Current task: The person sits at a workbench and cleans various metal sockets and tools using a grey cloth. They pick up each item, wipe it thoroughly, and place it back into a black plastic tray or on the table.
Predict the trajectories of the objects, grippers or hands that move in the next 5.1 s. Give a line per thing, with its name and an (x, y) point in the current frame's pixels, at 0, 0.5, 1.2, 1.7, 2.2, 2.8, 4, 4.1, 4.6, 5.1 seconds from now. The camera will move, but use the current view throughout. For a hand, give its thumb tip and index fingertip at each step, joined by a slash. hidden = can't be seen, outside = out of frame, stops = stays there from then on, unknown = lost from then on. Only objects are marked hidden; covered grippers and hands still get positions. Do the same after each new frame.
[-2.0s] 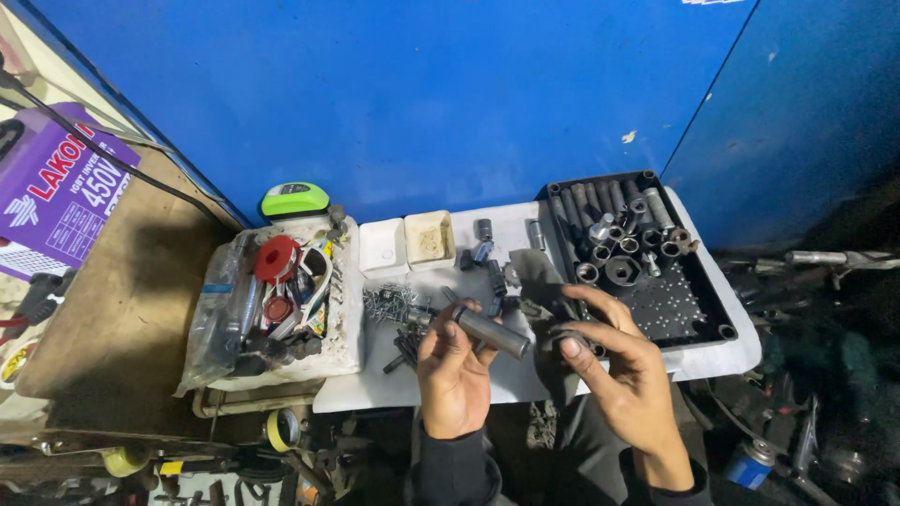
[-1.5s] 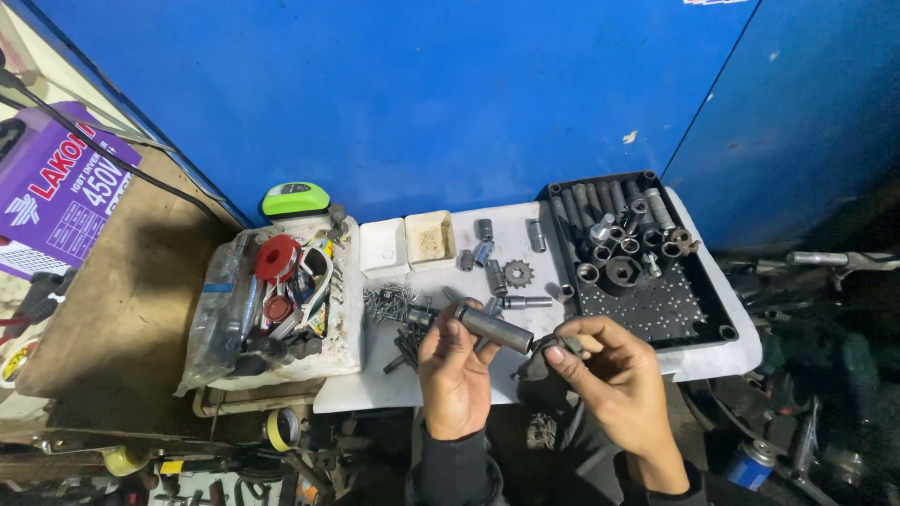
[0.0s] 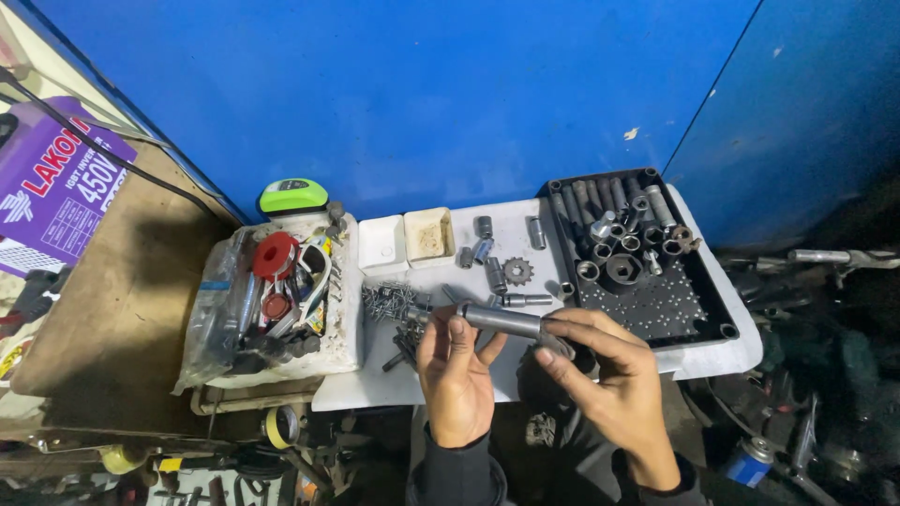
left hand: (465, 328)/(469, 312) (464, 325)/(469, 316) (475, 326)/(474, 321) (477, 330)/(478, 311) (483, 323)/(491, 290) (483, 324)/(486, 294) (461, 332)/(462, 303) (459, 333)/(460, 304) (462, 334)/(466, 303) (495, 321)/(503, 327)
right hand: (548, 348)/(553, 328) (553, 341)/(547, 324) (560, 339)/(559, 325) (561, 337)/(558, 326) (562, 331)/(560, 319) (560, 332)/(560, 318) (552, 341)/(551, 322) (541, 353)/(540, 329) (539, 359)/(531, 334) (544, 359)/(542, 332)

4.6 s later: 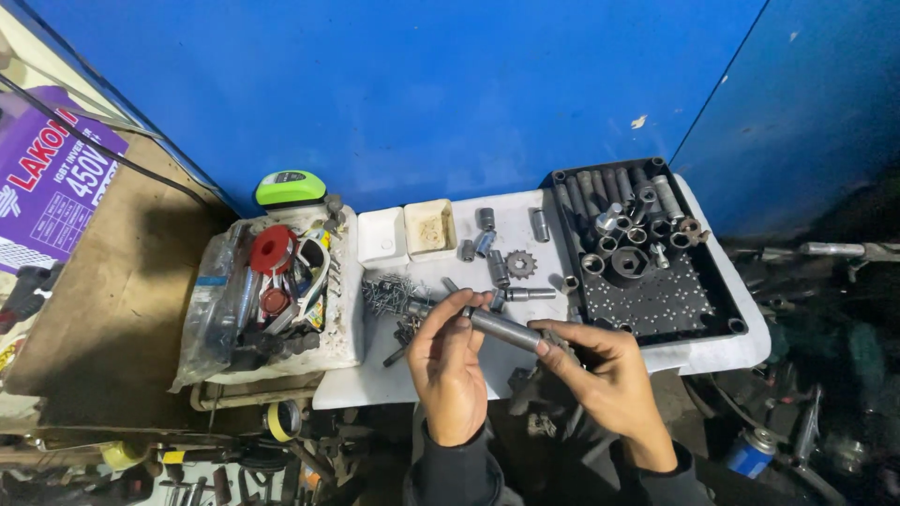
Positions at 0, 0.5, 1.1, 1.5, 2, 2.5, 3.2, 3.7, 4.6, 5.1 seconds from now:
left hand: (466, 329)/(470, 297) (500, 315)/(507, 322) (511, 326)/(515, 307) (509, 334)/(491, 284) (499, 331)/(480, 279) (510, 331)/(488, 279) (510, 331)/(488, 279) (511, 330)/(488, 281) (505, 328)/(489, 279) (503, 328)/(488, 279)

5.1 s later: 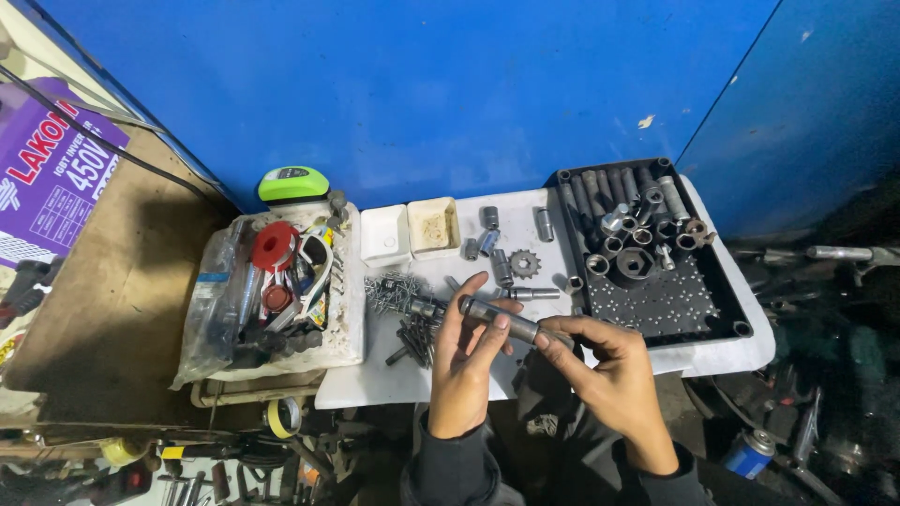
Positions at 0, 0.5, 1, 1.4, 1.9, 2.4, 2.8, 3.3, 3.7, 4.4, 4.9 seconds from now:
long silver deep socket: (501, 319) (501, 319) (503, 319) (505, 318) (505, 318) (508, 315) (503, 318) (501, 321) (510, 331) (519, 314) (523, 309)
grey cloth: (548, 387) (549, 386) (551, 385) (552, 381) (551, 378) (553, 381) (552, 383) (548, 372) (555, 378) (560, 372) (567, 368)
left hand: (504, 325)/(489, 276) (507, 326)/(489, 277) (510, 327)/(490, 277) (501, 321)/(490, 278) (506, 323)/(489, 279) (508, 323)/(467, 268) (497, 319)/(486, 279) (503, 321)/(497, 317) (505, 319)/(491, 339) (502, 313)/(509, 308) (509, 323)/(509, 300)
right hand: (544, 348)/(544, 329) (544, 351)/(545, 330) (546, 346)/(548, 326) (547, 345)/(547, 329) (548, 343)/(549, 326) (552, 344)/(550, 332) (549, 351)/(548, 332) (533, 356)/(538, 314) (534, 345)/(538, 326) (553, 335)/(551, 315) (568, 332)/(578, 306)

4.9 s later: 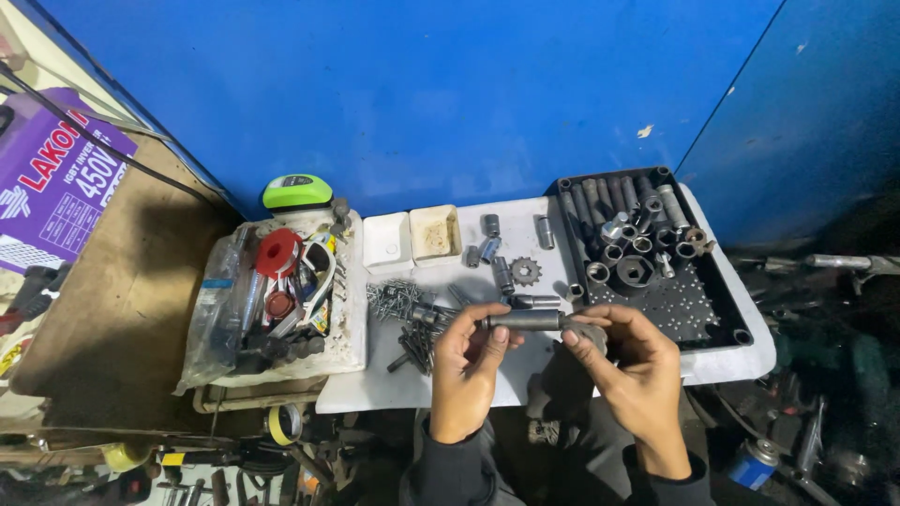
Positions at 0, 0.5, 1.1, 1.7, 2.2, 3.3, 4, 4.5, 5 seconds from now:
long silver deep socket: (523, 320) (529, 318) (525, 319) (523, 318) (536, 315) (513, 352) (517, 376) stops
grey cloth: (568, 379) (567, 381) (565, 381) (569, 378) (572, 378) (567, 391) (564, 404) (566, 418) (566, 417)
left hand: (509, 335)/(510, 312) (513, 335)/(514, 315) (495, 327)/(493, 298) (501, 335)/(494, 295) (514, 332)/(508, 299) (511, 356)/(523, 356) (503, 341)/(500, 365) (527, 346)/(510, 403) (519, 341)/(513, 397)
right hand: (568, 344)/(578, 317) (555, 343)/(562, 322) (571, 345)/(568, 322) (559, 350)/(588, 303) (575, 342)/(599, 319) (568, 359)/(564, 345) (544, 388)/(536, 353) (540, 391)/(534, 380) (539, 374)/(536, 367)

